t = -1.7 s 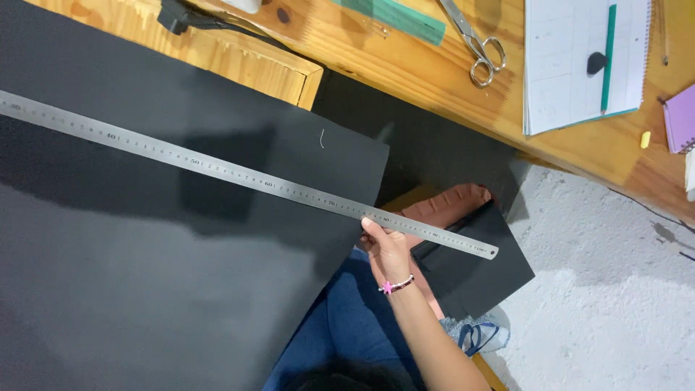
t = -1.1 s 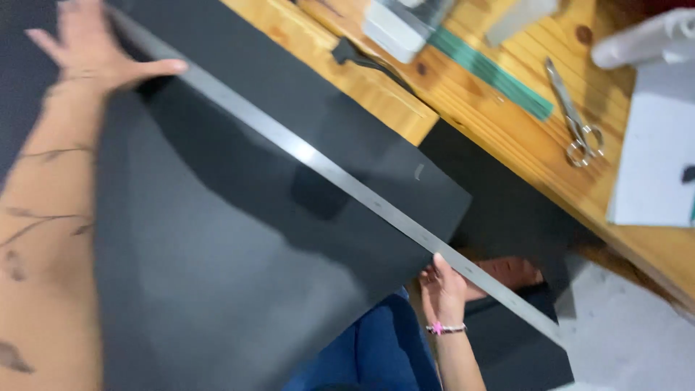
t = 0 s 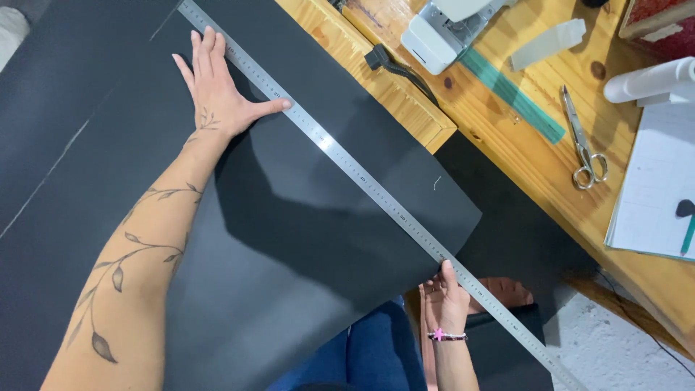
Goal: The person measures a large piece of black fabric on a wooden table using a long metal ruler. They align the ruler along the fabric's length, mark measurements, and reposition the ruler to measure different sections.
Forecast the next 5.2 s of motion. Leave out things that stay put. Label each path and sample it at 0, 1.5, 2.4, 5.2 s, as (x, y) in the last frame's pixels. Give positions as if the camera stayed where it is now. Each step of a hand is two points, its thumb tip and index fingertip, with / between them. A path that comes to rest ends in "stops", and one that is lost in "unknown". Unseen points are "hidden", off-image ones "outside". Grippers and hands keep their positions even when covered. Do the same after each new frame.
long metal ruler: (389, 203) (400, 207) (394, 203) (337, 145)
left hand: (292, 104)/(219, 33) (287, 94)/(245, 47) (291, 102)/(222, 32) (225, 36)/outside

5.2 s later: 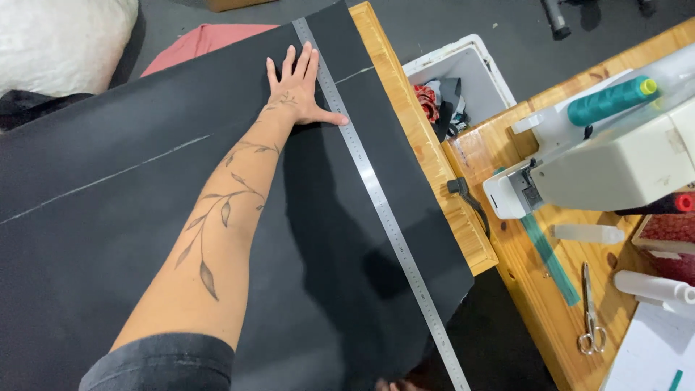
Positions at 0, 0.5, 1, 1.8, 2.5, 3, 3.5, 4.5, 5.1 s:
long metal ruler: (395, 237) (388, 223) (381, 206) (385, 205) (386, 206) (386, 206) (388, 209) (383, 197) (350, 124)
left hand: (349, 125)/(315, 49) (349, 125)/(315, 55) (299, 22)/(299, 26) (303, 20)/(302, 28) (302, 32)/(303, 25) (301, 31)/(303, 23) (305, 32)/(304, 25) (345, 104)/(313, 38) (342, 102)/(317, 44)

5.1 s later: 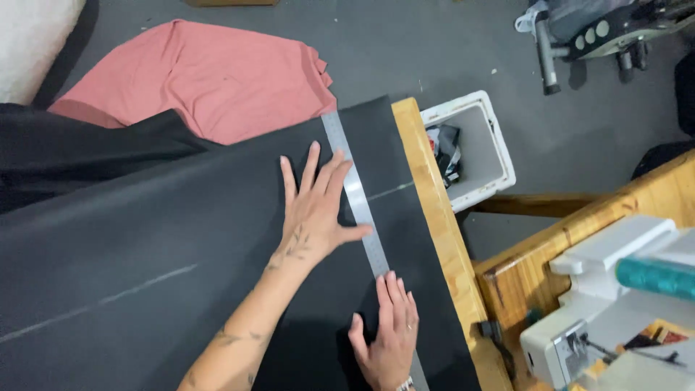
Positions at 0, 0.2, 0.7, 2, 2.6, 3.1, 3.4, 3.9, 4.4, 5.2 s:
long metal ruler: (380, 266) (372, 252) (365, 230) (366, 240) (367, 241) (366, 241) (368, 243) (369, 244) (370, 246) (375, 254)
right hand: (359, 312)/(379, 280) (386, 243)/(380, 233) (354, 129)/(339, 128) (352, 129)/(338, 119) (350, 131)/(333, 120) (353, 131)/(335, 132) (352, 134)/(335, 135) (354, 134)/(335, 135) (355, 135)/(335, 135) (364, 150)/(348, 154)

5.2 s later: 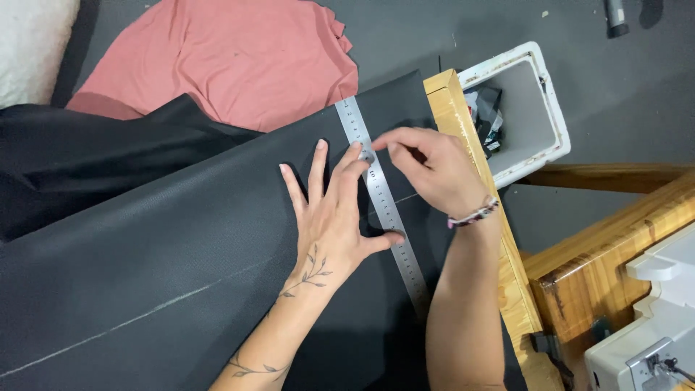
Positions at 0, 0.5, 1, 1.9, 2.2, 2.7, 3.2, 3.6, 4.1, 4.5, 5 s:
long metal ruler: (410, 269) (415, 284) (415, 289) stops
right hand: (395, 145)/(375, 149) (416, 201)/(400, 204) (406, 198)/(393, 193) stops

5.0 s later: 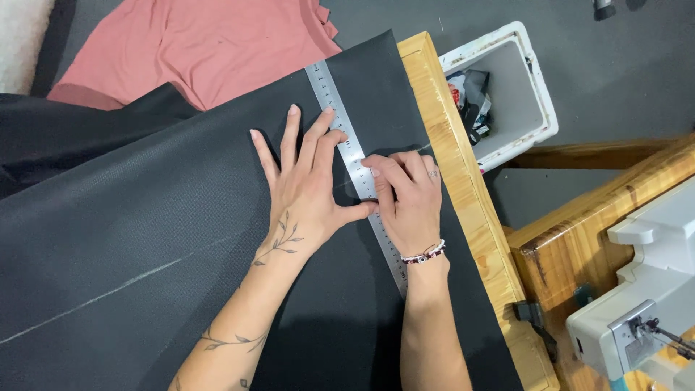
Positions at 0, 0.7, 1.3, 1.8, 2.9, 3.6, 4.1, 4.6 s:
long metal ruler: (394, 260) (394, 259) (394, 259) (394, 260) (395, 260) (397, 264) (402, 273) outside
left hand: (375, 207)/(344, 141) (376, 206)/(344, 141) (376, 207)/(343, 140) (376, 207)/(344, 141) (376, 206)/(344, 140) (377, 204)/(344, 142) (383, 210)/(343, 145) (385, 214)/(358, 155)
right hand: (380, 167)/(365, 161) (382, 168)/(365, 161) (381, 167)/(366, 161) (382, 167)/(366, 162) (378, 169)/(366, 161) (384, 175)/(371, 174) (395, 174)/(380, 175) outside

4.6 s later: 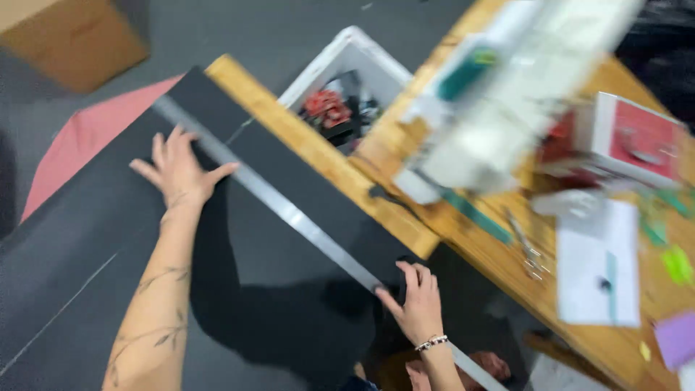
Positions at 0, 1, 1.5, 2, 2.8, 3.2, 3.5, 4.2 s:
long metal ruler: (342, 257) (448, 310) (508, 293) (519, 296) (561, 312) (562, 305) (569, 308) (544, 294)
left hand: (239, 169)/(201, 142) (343, 269)/(341, 259) (447, 255)/(445, 250) (455, 259)/(450, 254) (531, 286)/(500, 287) (534, 282)/(524, 291) (527, 282)/(519, 290) (464, 240)/(455, 217)
right hand: (379, 289)/(394, 263) (525, 354)/(534, 339) (578, 338)/(590, 333) (595, 344)/(606, 334) (563, 299)/(570, 284) (555, 285)/(561, 273) (551, 291)/(556, 283) (449, 216)/(452, 207)

